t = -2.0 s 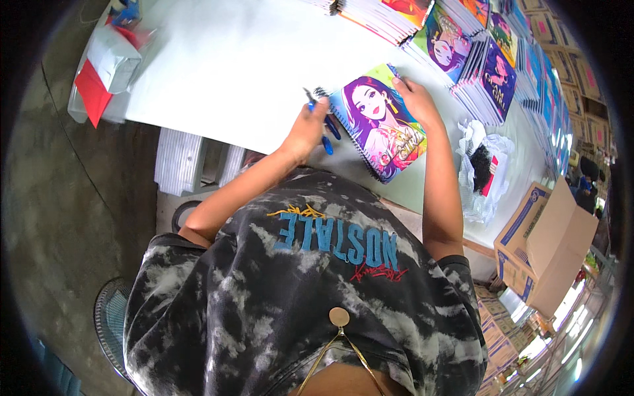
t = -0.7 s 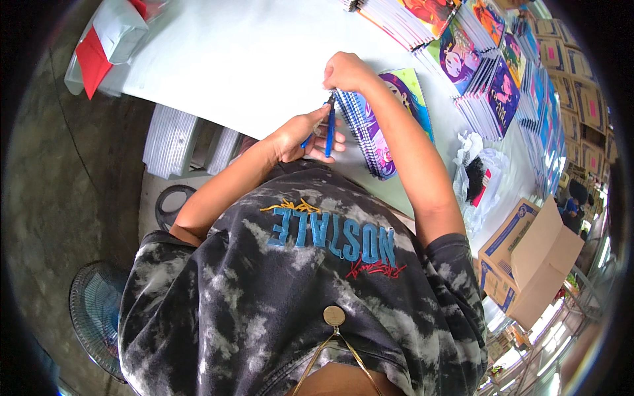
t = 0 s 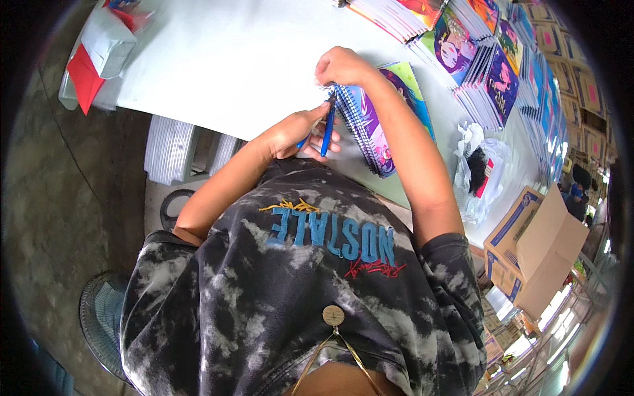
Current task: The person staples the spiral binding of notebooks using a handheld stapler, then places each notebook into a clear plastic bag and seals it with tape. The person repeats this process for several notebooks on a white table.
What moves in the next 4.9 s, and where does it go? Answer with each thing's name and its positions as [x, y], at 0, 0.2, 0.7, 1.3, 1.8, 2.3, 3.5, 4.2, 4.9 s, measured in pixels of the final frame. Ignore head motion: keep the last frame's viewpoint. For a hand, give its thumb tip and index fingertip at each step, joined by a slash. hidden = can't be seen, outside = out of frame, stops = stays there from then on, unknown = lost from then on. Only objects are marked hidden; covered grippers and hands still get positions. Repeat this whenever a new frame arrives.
blue-handled pliers: [323, 121] [322, 117] [326, 117] [332, 117] [337, 113] [341, 116] [372, 121] [348, 119] [341, 121]
right hand: [317, 83]/[319, 77] [317, 83]/[320, 76] [318, 83]/[318, 75] [320, 81]/[318, 71] [319, 80]/[317, 71] [319, 79]/[316, 69] [347, 111]/[359, 89] [347, 108]/[354, 86] [346, 109]/[355, 84]

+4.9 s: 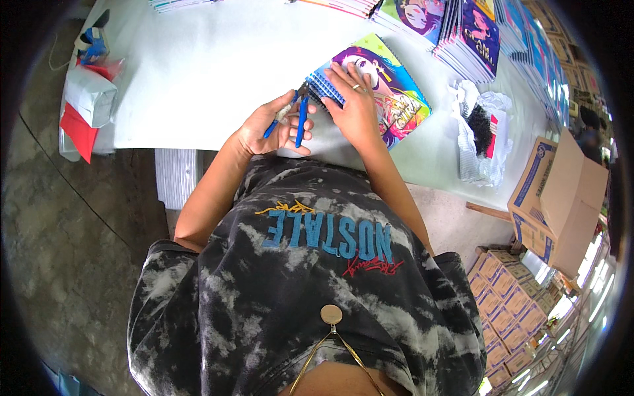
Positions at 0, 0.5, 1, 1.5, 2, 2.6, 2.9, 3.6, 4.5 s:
stack of spiral notebooks with purple-haired girl on green cover: [373, 91] [375, 92] [375, 93] [375, 92] [375, 92] [365, 93] [364, 95] [398, 86] outside
blue-handled pliers: [294, 112] [292, 115] [290, 109] [288, 113] [289, 116] [239, 78] [178, 86] stops
left hand: [291, 90]/[317, 112] [298, 99]/[307, 116] [287, 87]/[313, 111] [288, 94]/[311, 116] [294, 96]/[305, 118] [244, 88]/[229, 83] [270, 87]/[260, 84] [401, 51]/[371, 28] [373, 13]/outside
right hand: [327, 99]/[328, 73] [325, 102]/[330, 68] [326, 102]/[331, 69] [326, 103]/[331, 66] [326, 107]/[331, 65] [376, 73]/[402, 59] [376, 77]/[383, 73] [427, 82]/[421, 65] outside

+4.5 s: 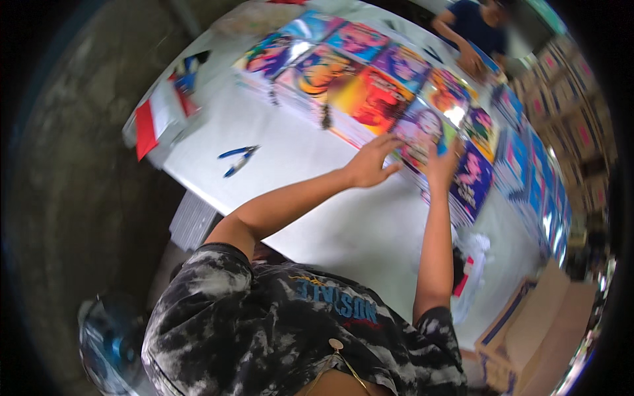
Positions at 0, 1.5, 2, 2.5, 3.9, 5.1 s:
stack of spiral notebooks with purple-haired girl on green cover: [424, 134] [438, 148] stops
white wrapped package: [166, 111] [158, 133] [163, 132] [168, 120] [165, 104] [165, 104]
red paper sheet: [184, 97] [182, 108] [191, 52] [199, 54] stops
blue tape dispenser: [187, 73] [187, 73] [187, 73] [187, 73] [226, 76] [215, 67]
left hand: [400, 167]/[402, 142] [138, 138]/[141, 134] [154, 133]/[145, 135] [164, 122]/[154, 124] [227, 92]/[214, 74] [217, 83]/[199, 73]
right hand: [432, 138]/[457, 134] [183, 110]/[193, 105] [197, 51]/[202, 53] [209, 52]/[210, 60] [331, 226]/[334, 225] [330, 225]/[332, 224]

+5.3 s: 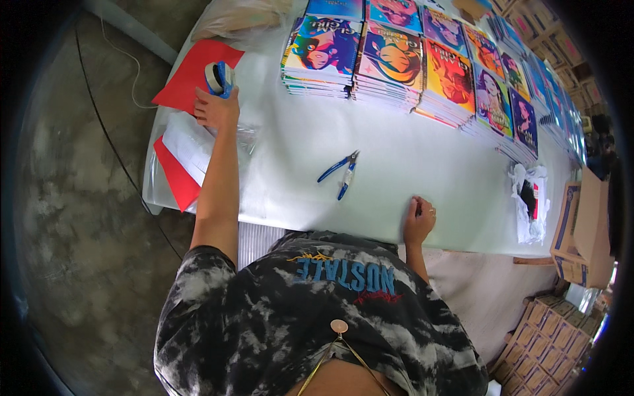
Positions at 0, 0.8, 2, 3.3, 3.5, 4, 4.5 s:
blue-handled pliers: [343, 171] [343, 171] [383, 169] [395, 143] [398, 145] [405, 151] [405, 151]
white wrapped package: [187, 145] [193, 141] [204, 138] stops
blue tape dispenser: [220, 80] [223, 89] [222, 81] [292, 148] stops
standing fan with blue blades: outside outside outside outside [237, 385] [246, 369] [252, 374]
left hand: [234, 91]/[198, 90] [233, 147]/[193, 149] [234, 98]/[205, 96] [242, 347]/[229, 350] outside [210, 382]/[212, 386] [211, 386]/[216, 395]
right hand: [415, 201]/[415, 199] [392, 189]/[391, 181] [377, 190]/[376, 168] [399, 139]/[402, 123] unknown

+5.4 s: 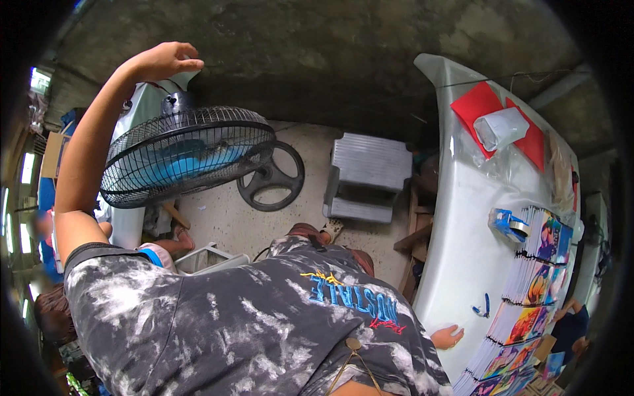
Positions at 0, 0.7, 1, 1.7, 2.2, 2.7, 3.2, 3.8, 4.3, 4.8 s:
blue-handled pliers: [482, 308] [482, 308] [482, 308] [482, 308] [482, 308] [482, 308] [482, 308] [454, 152] [478, 132] [478, 132]
white wrapped package: [501, 129] [501, 129] [501, 129] [510, 81] [501, 89] [488, 92] stops
blue tape dispenser: [510, 225] [510, 225] [510, 225] [510, 225] [510, 217] [510, 210] [519, 175] stops
clear plastic sheets: [502, 170] [502, 170] [502, 170] [476, 128] [528, 278] [400, 395] outside outside [479, 319] [461, 311]
left hand: [201, 64]/[193, 57] [367, 204]/[391, 181] [474, 128]/[470, 85] [477, 96]/[473, 58] [474, 98]/[472, 64] [487, 209]/[496, 185] [468, 315]/[494, 306] [442, 166]/[449, 148] [523, 215]/[518, 201] [489, 248]/[485, 258]
right hand: [458, 326]/[463, 329] outside [461, 210]/[465, 199] [483, 125]/[480, 136] [560, 331]/[564, 317] outside outside outside/[393, 393] [452, 380]/[454, 373] [442, 356]/[448, 362]

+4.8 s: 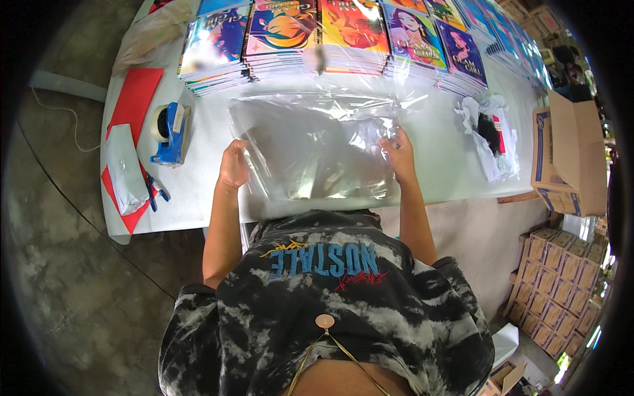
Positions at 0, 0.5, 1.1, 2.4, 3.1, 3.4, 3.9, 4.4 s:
clear plastic sheets: [317, 147] [319, 146] [324, 143] [383, 154] [415, 156] [339, 129] [318, 134] [324, 134]
left hand: [244, 140]/[259, 133] [298, 183]/[297, 152] [323, 189]/[325, 156] [231, 177]/[205, 191] [299, 193]/[277, 170] [334, 187]/[300, 136] [327, 147]/[297, 121] [315, 137]/[313, 136]
right hand: [382, 140]/[393, 122] [388, 158]/[389, 152] [360, 184]/[355, 185] [441, 153]/[435, 147] [458, 130]/[449, 124] [349, 107]/[336, 112] [325, 124]/[316, 112] [324, 126]/[324, 111]

